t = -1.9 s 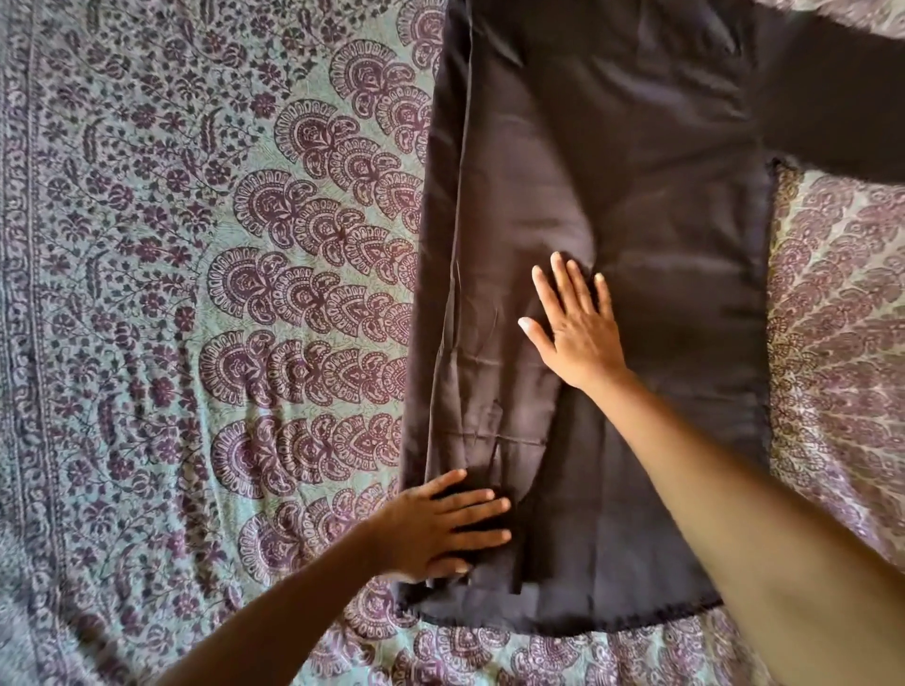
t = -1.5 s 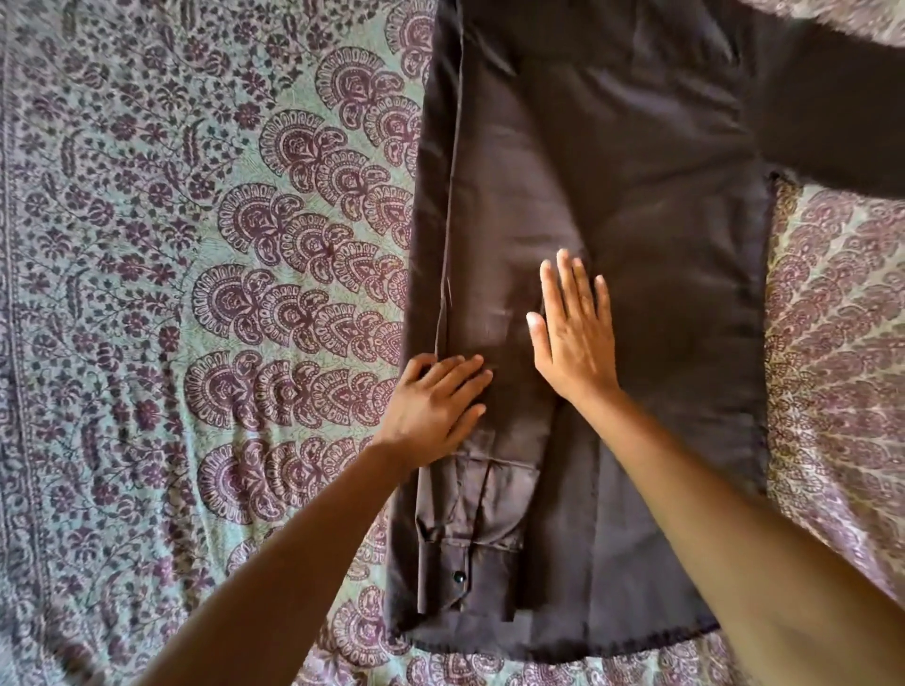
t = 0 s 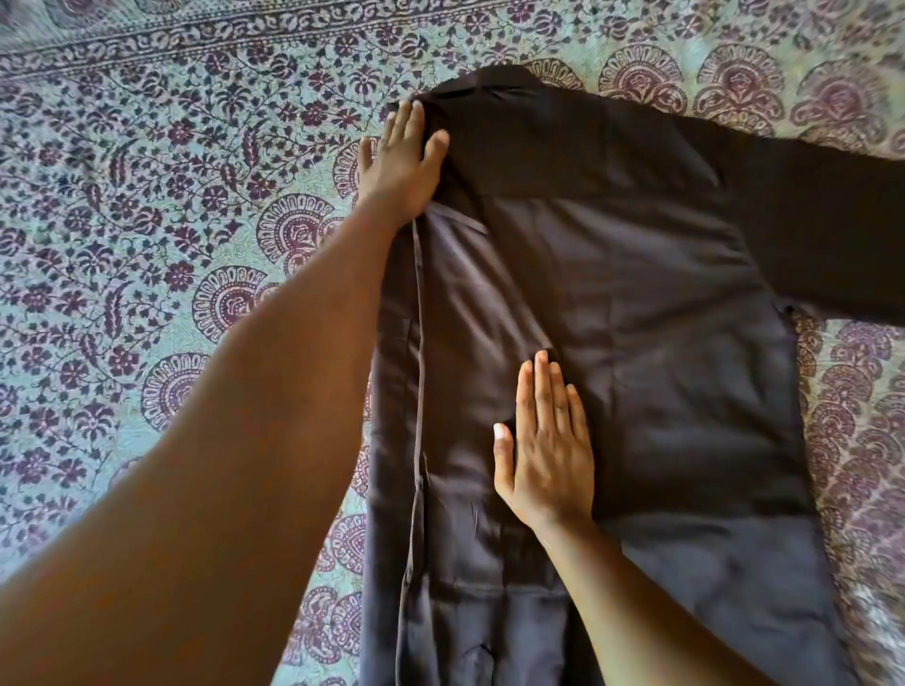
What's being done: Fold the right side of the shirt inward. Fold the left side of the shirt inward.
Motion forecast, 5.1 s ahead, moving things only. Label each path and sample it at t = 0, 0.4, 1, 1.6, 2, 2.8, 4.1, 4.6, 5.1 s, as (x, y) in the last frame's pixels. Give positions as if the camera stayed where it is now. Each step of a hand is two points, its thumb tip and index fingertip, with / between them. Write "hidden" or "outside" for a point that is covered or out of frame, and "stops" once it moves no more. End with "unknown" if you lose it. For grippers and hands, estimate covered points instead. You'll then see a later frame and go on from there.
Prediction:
dark brown button-up shirt: (587, 438) (587, 438) (587, 438) (587, 438) (566, 478) (517, 506) (640, 468) (648, 586) (505, 474)
left hand: (441, 136)/(415, 107) (458, 456)/(445, 397) outside/(736, 642) outside/(803, 679) outside outside outside (683, 418)/(717, 372) (218, 479)/(131, 425)
right hand: (504, 421)/(533, 365) (508, 429)/(534, 370) outside (818, 458)/(814, 423) (765, 414)/(772, 373) (613, 483)/(617, 411) outside outside (519, 433)/(576, 365)

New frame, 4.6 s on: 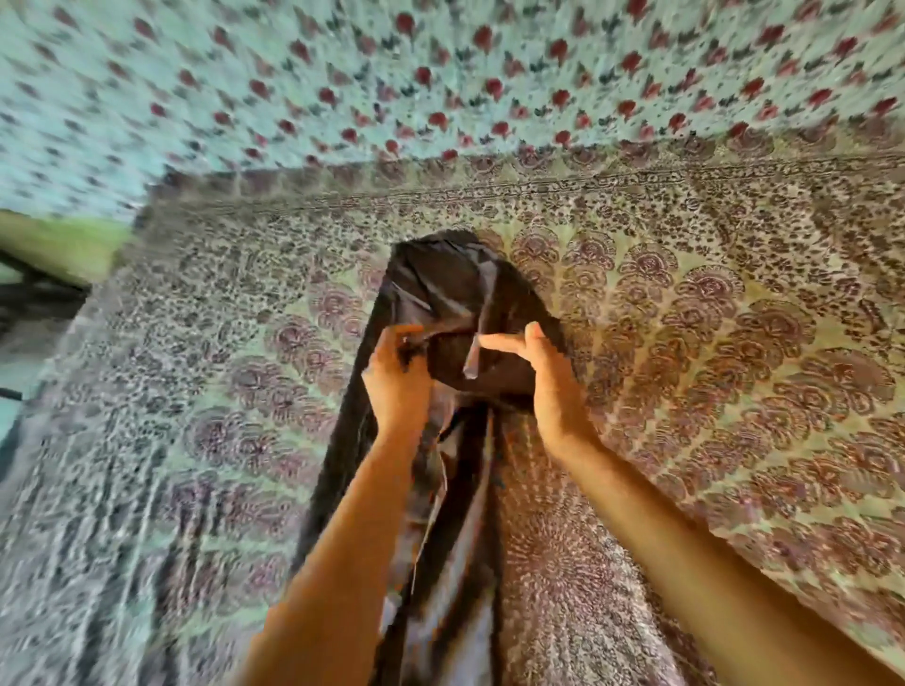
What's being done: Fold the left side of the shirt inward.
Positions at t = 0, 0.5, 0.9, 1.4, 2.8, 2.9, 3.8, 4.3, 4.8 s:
dark brown button-up shirt: (438, 467) (426, 458) (425, 447) (426, 457) (429, 432) (428, 431) (427, 421) stops
left hand: (419, 350)/(424, 331) (253, 404)/(221, 372) (381, 353)/(383, 337) (443, 279)/(440, 285) (427, 273)/(423, 273) (432, 271)/(424, 272) (472, 376)/(478, 359) (472, 446)/(488, 410) (461, 538)/(481, 494)
right hand: (524, 328)/(482, 343) (412, 409)/(452, 378) (456, 373)/(470, 353) (498, 324)/(506, 309) (471, 289)/(480, 264) (476, 286)/(483, 260) (485, 306)/(488, 282) (466, 329)/(469, 304) (448, 407)/(456, 375)

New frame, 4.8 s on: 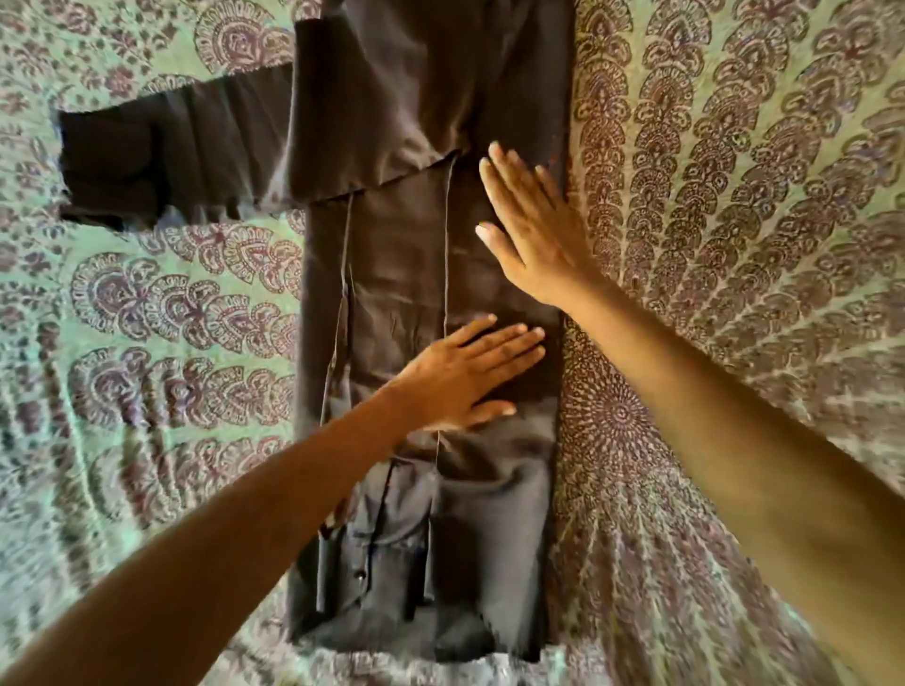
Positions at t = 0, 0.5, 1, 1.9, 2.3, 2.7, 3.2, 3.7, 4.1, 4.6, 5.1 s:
dark brown button-up shirt: (431, 248) (431, 248) (431, 248) (489, 249) (457, 246) (418, 289) (432, 298) (438, 301) (437, 302) (436, 293) (438, 247)
left hand: (511, 399)/(530, 343) (510, 606)/(553, 554) (479, 585)/(513, 525) (148, 183)/(44, 156) (45, 136)/(71, 131) (370, 411)/(419, 388) (442, 580)/(476, 536) (440, 530)/(416, 509) (433, 548)/(416, 535) (427, 510)/(401, 506) (448, 193)/(442, 140)
right hand: (481, 227)/(487, 172) (490, 299)/(504, 237) (494, 339)/(503, 282) (321, 193)/(337, 138) (332, 161)/(342, 130) (493, 157)/(453, 197) (498, 404)/(522, 374) (501, 500)/(515, 462) (506, 507)/(531, 518) (506, 467)/(562, 483) (460, 209)/(488, 158)

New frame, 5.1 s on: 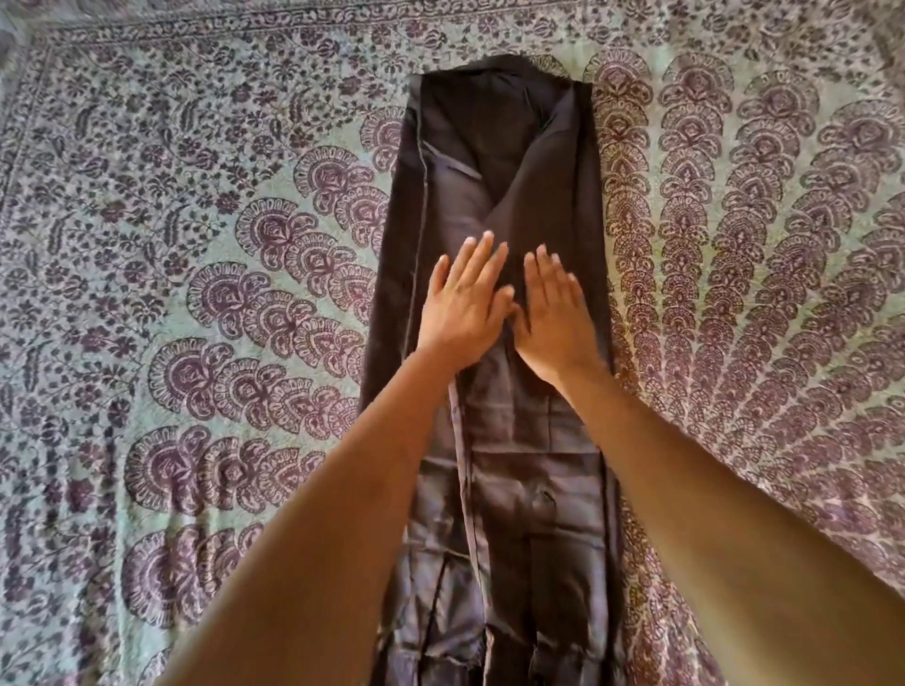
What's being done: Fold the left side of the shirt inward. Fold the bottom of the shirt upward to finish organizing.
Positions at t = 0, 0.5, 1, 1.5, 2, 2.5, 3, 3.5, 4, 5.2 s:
dark brown button-up shirt: (491, 354) (491, 354) (491, 354) (491, 354) (491, 354) (491, 354) (491, 354) (491, 354) (486, 360) (493, 289)
left hand: (505, 289)/(498, 247) (483, 294)/(473, 252) (481, 302)/(469, 256) (484, 297)/(473, 253) (532, 480)/(558, 435) (529, 558)/(550, 509) outside outside/(410, 677) outside/(394, 667) (376, 271)/(378, 293)
right hand: (514, 303)/(534, 262) (505, 235)/(515, 196) (553, 123)/(581, 87) (528, 172)/(541, 133) (520, 275)/(513, 229) (501, 403)/(492, 352) (512, 491)/(506, 427) outside/(559, 653) outside/(541, 661) (576, 285)/(590, 293)

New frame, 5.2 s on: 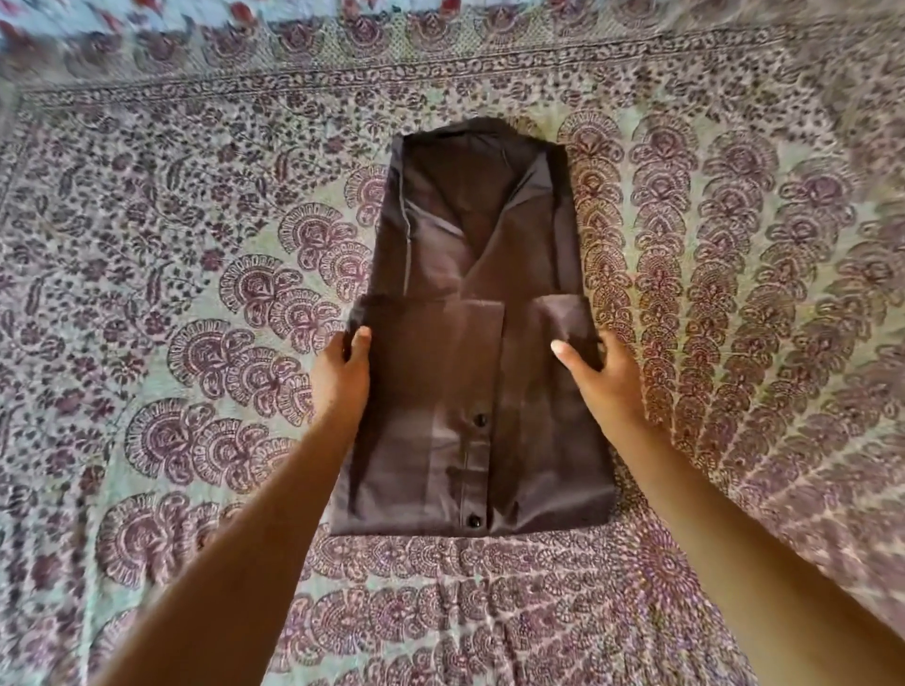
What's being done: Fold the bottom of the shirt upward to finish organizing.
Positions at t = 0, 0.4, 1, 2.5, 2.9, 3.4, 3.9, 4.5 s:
dark brown button-up shirt: (478, 339) (479, 333) (475, 325) (475, 325) (473, 362) (475, 492) (480, 408) (479, 409)
left hand: (360, 328)/(362, 349) (364, 320)/(337, 328) (402, 330)/(396, 294) (345, 509)/(373, 473) (288, 505)/(328, 497) (233, 483)/(279, 500) (349, 288)/(352, 313) (484, 347)/(483, 313)
right hand: (558, 340)/(572, 346) (595, 328)/(615, 332) (518, 385)/(531, 341) (583, 516)/(565, 466) (648, 517)/(609, 509) (709, 509)/(666, 520) (596, 294)/(607, 300) (509, 350)/(517, 309)

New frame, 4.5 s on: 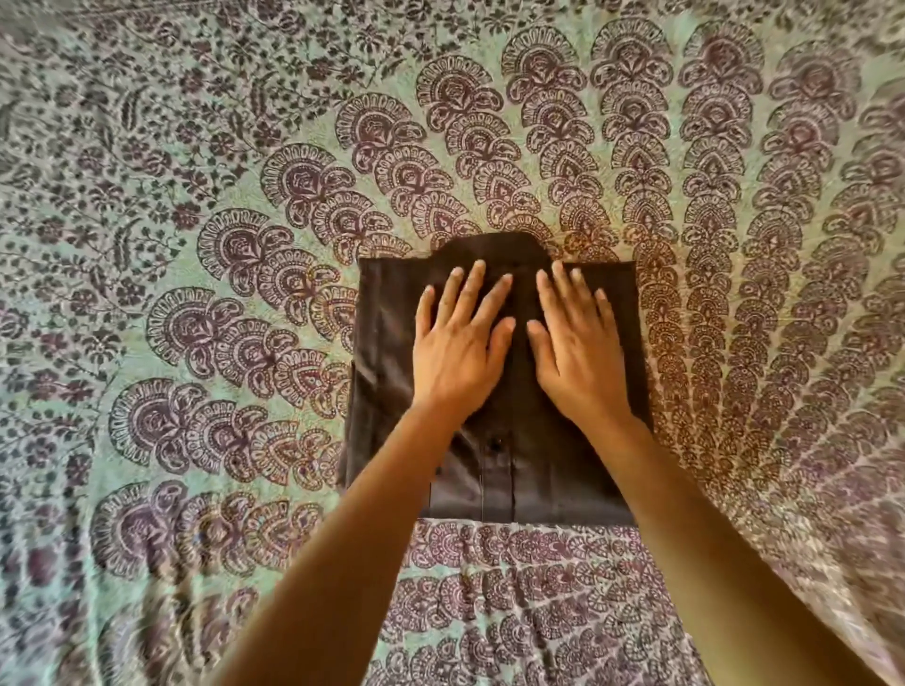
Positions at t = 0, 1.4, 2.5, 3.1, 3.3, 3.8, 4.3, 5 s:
dark brown button-up shirt: (498, 385) (498, 385) (598, 440) hidden hidden hidden hidden outside
left hand: (507, 318)/(505, 276) (377, 392)/(348, 377) (599, 548)/(663, 438) unknown
right hand: (536, 320)/(545, 271) (545, 422)/(567, 373) (604, 426)/(565, 410) unknown

